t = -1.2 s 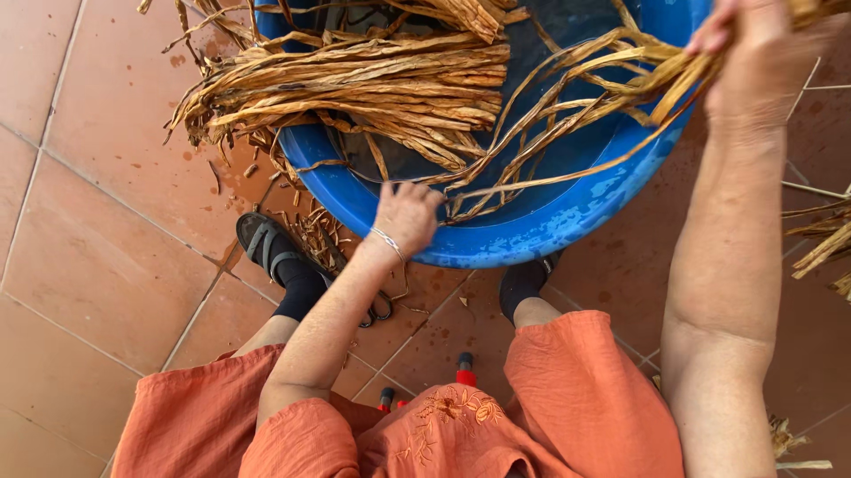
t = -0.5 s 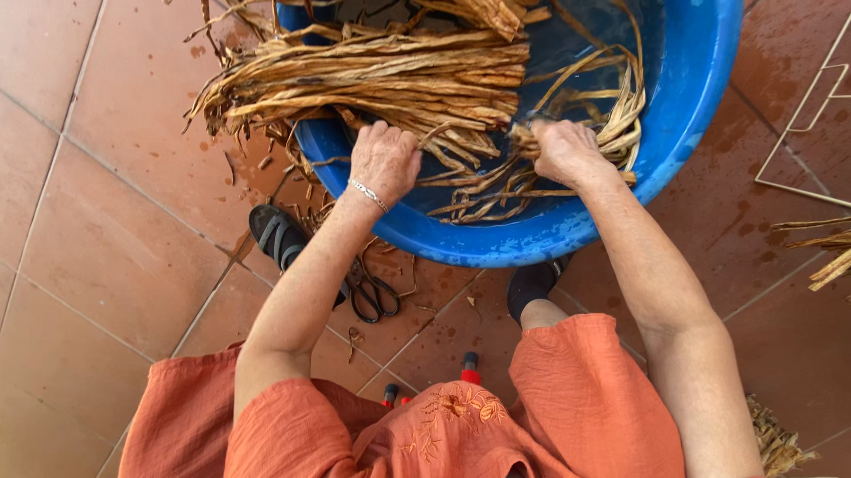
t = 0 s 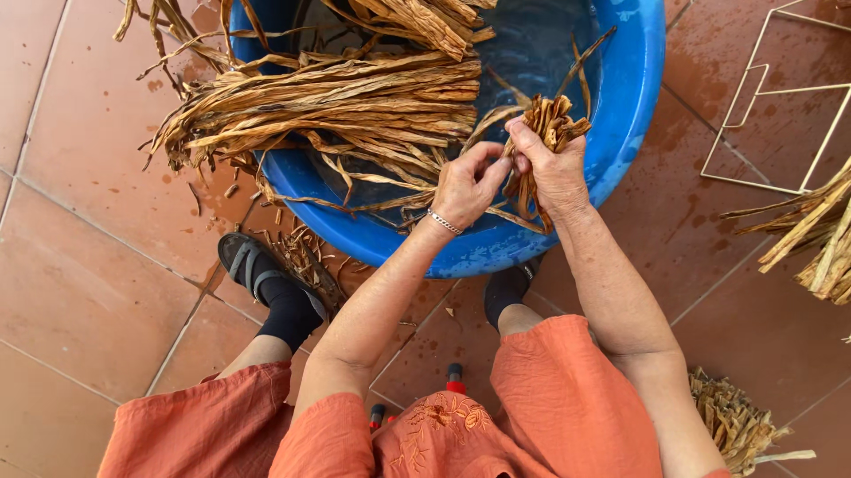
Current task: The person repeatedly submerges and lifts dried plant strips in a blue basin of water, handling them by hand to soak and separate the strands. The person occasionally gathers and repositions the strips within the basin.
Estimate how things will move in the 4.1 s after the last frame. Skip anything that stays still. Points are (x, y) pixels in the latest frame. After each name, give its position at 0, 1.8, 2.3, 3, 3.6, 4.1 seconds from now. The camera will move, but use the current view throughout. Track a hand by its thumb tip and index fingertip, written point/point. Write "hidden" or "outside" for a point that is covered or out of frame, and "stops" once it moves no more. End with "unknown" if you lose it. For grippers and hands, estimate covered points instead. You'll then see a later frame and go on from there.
small bunch of dried plant strips: (543, 143) (600, 98) (607, 90) (542, 131) (498, 154) (510, 138)
left hand: (505, 158)/(504, 154) (483, 212)/(479, 214) (421, 225)/(418, 227) (409, 201)/(409, 198) (428, 169)/(441, 153) (432, 182)/(446, 127)
right hand: (515, 126)/(513, 124) outside unknown

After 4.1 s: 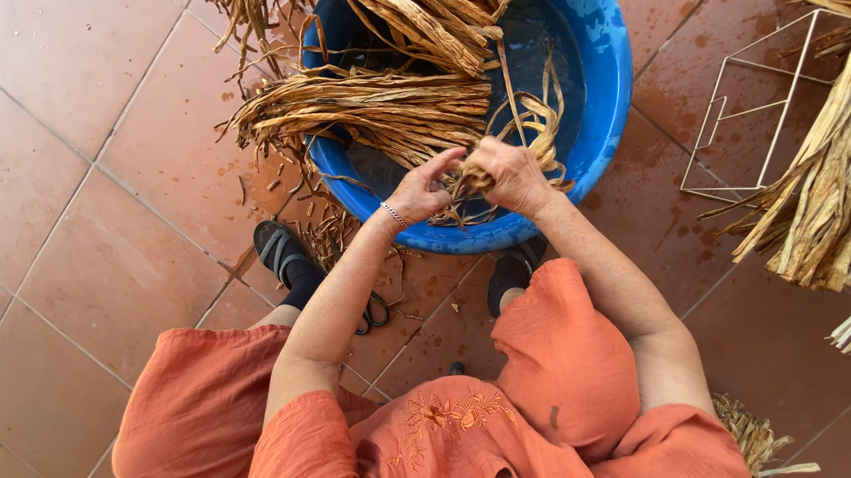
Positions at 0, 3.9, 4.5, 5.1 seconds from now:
small bunch of dried plant strips: (512, 157) (610, 99) (528, 97) (501, 94)
left hand: (443, 195)/(458, 149) (374, 168)/(373, 170) (450, 156)/(450, 143) (464, 82)/(472, 66)
right hand: (475, 182)/(470, 163) (640, 18)/(638, 29) (514, 32)/(506, 37) (470, 70)/(464, 56)

